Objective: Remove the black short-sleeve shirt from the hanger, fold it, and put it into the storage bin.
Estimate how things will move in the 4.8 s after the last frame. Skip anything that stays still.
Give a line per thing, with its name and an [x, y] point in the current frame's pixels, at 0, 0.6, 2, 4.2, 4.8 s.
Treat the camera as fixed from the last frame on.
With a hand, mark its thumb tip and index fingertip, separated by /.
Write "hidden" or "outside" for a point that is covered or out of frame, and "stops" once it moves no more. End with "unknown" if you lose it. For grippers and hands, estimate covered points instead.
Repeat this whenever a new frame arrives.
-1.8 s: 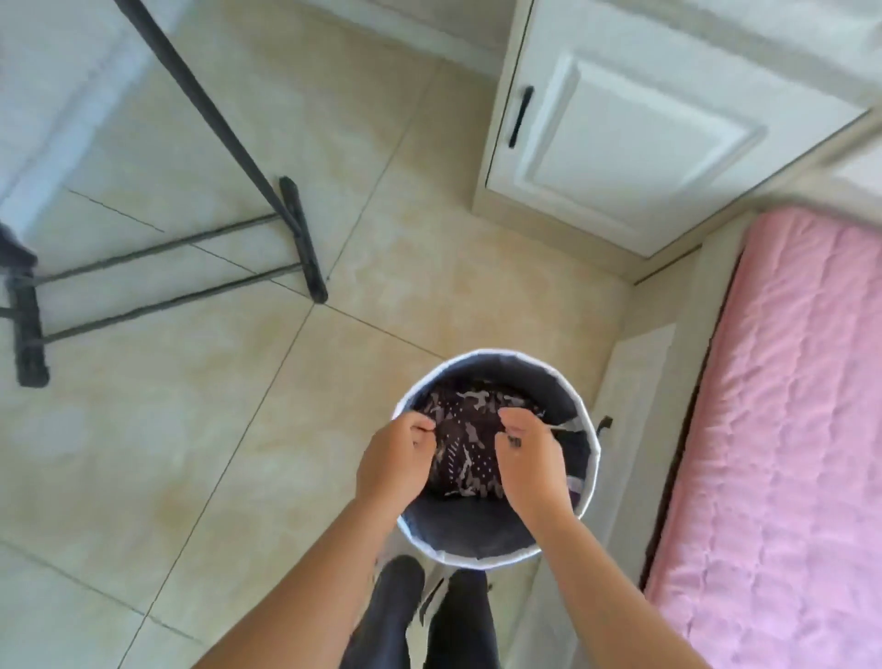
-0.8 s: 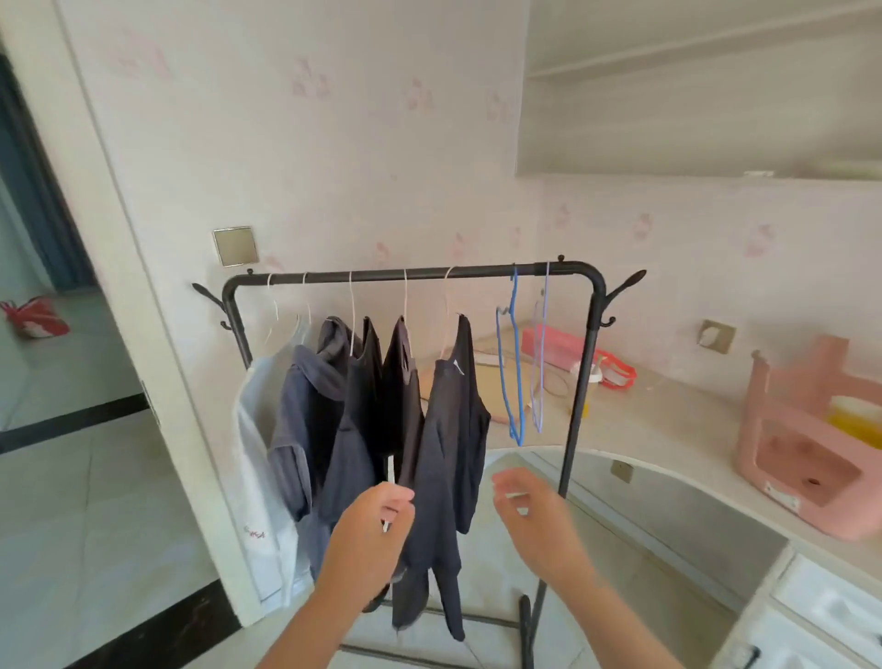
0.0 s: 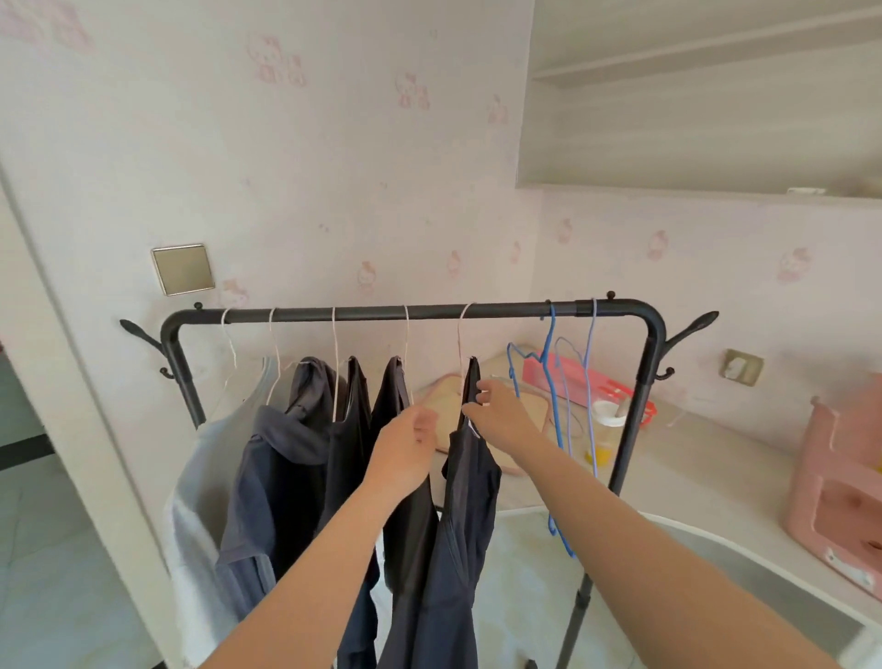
black short-sleeve shirt: [458, 531] [499, 508] [547, 616] [432, 544] [433, 626]
pink wire hanger: [463, 379] [481, 396] [570, 484] [481, 417] [492, 396]
left hand: [428, 428]/[436, 416] [452, 383]/[447, 366] [470, 456]/[473, 463] [436, 430]/[436, 452] [490, 530]/[489, 550]
right hand: [467, 406]/[477, 383] [470, 359]/[466, 365] [581, 445]/[569, 477] [487, 366]/[486, 362] [523, 482]/[518, 462]

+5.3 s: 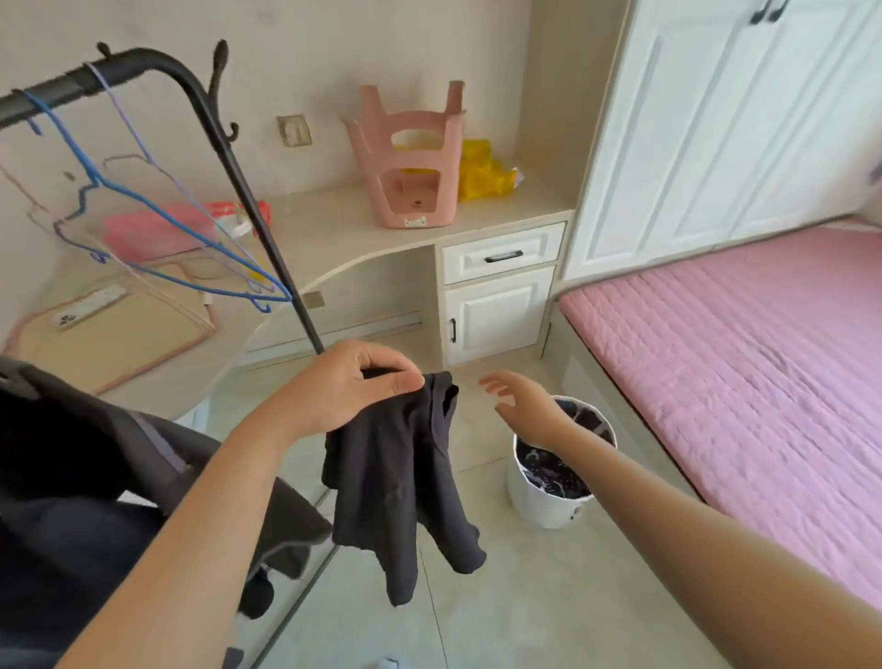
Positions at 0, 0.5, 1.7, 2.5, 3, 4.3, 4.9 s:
black short-sleeve shirt: [397, 476] [681, 566] outside outside outside outside outside
left hand: [427, 378]/[437, 387] [801, 469]/[788, 473] outside outside outside [775, 495]/[796, 501] [747, 507]/[761, 514]
right hand: [503, 404]/[482, 383] [736, 538]/[719, 513] outside outside outside outside outside

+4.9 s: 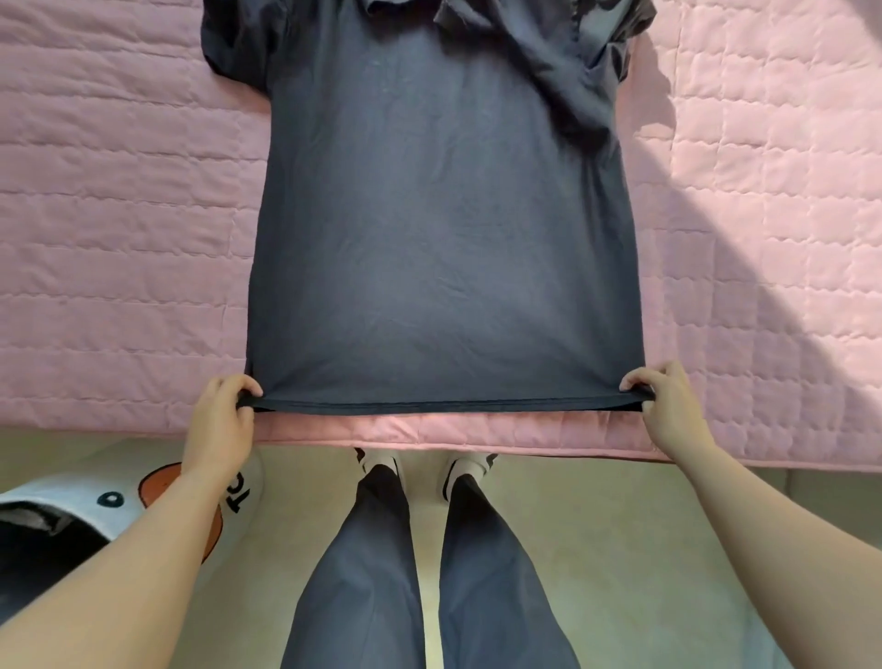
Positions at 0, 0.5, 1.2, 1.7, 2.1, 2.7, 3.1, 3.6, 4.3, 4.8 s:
black short-sleeve shirt: [444, 200] [445, 235] [438, 251] [445, 218] [444, 245] [473, 216] [519, 199] [511, 248] [553, 217] [482, 227]
left hand: [233, 414]/[256, 396] [238, 450]/[257, 434] [353, 182]/[345, 139] [368, 105]/[345, 19] [363, 108]/[373, 58] [490, 145]/[489, 91] [487, 151]/[519, 70] [616, 153]/[643, 101] [620, 112]/[610, 102] [518, 44]/[491, 83]
right hand: [662, 407]/[626, 390] [642, 429]/[617, 423] [501, 178]/[493, 147] [541, 74]/[573, 22] [622, 54]/[651, 78] [682, 41]/[674, 54] [736, 81]/[714, 88] [705, 125]/[721, 140] [709, 117]/[730, 101] [503, 126]/[497, 110]

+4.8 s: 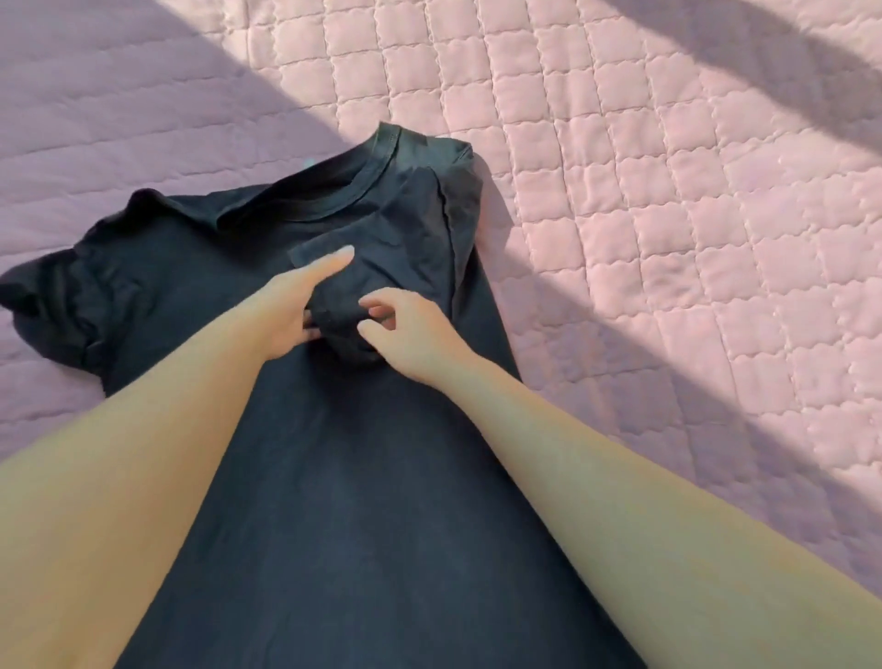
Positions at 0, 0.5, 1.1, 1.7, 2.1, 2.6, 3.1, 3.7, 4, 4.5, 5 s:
black short-sleeve shirt: [365, 448] [343, 435] [325, 444] [295, 424] [281, 431] [296, 416] [300, 437] [318, 455] [318, 455] [307, 436] [258, 448]
left hand: [352, 239]/[351, 264] [282, 298]/[290, 308] [277, 286]/[251, 278] [446, 456]/[433, 444] [416, 498]/[425, 505] [447, 590]/[435, 578] outside [127, 462]/[110, 440] [52, 416]/[43, 379] [29, 376]/outside outside
right hand: [364, 324]/[360, 298] [454, 195]/[431, 175] [394, 346]/[392, 298] [514, 653]/[511, 579] outside outside [392, 499]/[408, 435] [206, 391]/[201, 368] [83, 347]/[49, 319] [88, 318]/[63, 321] outside

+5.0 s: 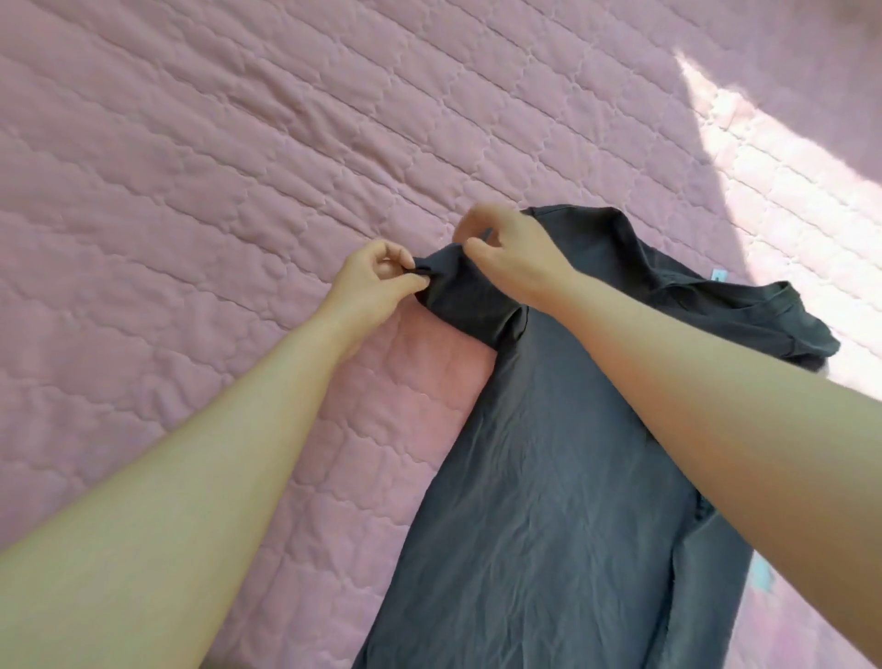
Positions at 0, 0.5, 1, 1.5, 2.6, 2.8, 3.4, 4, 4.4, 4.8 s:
black short-sleeve shirt: [586, 476] [585, 468] [587, 469] [581, 465] [602, 425] [585, 469] [618, 502] [652, 511] stops
left hand: [424, 281]/[413, 266] [462, 347]/[482, 317] [480, 358]/[499, 323] [464, 301]/[462, 287] [467, 255]/[447, 220] [522, 388]/[492, 334] [559, 546]/[558, 508] outside/[495, 648] outside outside
right hand: [467, 241]/[458, 240] [568, 264]/[564, 277] [525, 316]/[518, 296] [526, 151]/[522, 174] [481, 269]/[506, 238] [620, 243]/[578, 264] [702, 413]/[703, 401] [562, 560]/[557, 544] outside/[541, 654] outside

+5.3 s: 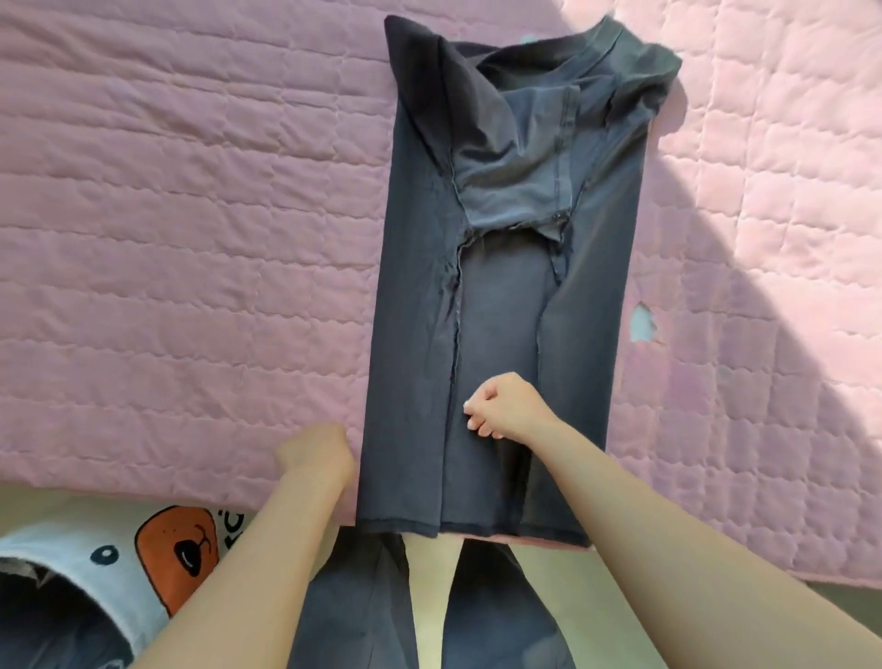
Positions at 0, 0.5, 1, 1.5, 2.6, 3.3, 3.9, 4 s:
black short-sleeve shirt: [499, 297] [499, 297] [504, 282] [501, 268] [504, 273] [504, 273] [504, 273] [503, 281]
left hand: [334, 467]/[335, 448] [391, 63]/outside [404, 84]/[421, 88] [434, 62]/[429, 46] [471, 184]/[474, 139] [412, 394]/[436, 353] [353, 426]/[433, 406] [364, 437]/[447, 423]
right hand: [474, 410]/[469, 421] [534, 95]/[523, 56] [452, 74]/[456, 90] [471, 36]/[479, 53] [529, 182]/[535, 140] [569, 386]/[563, 341] [607, 445]/[548, 423] [604, 465]/[537, 431]

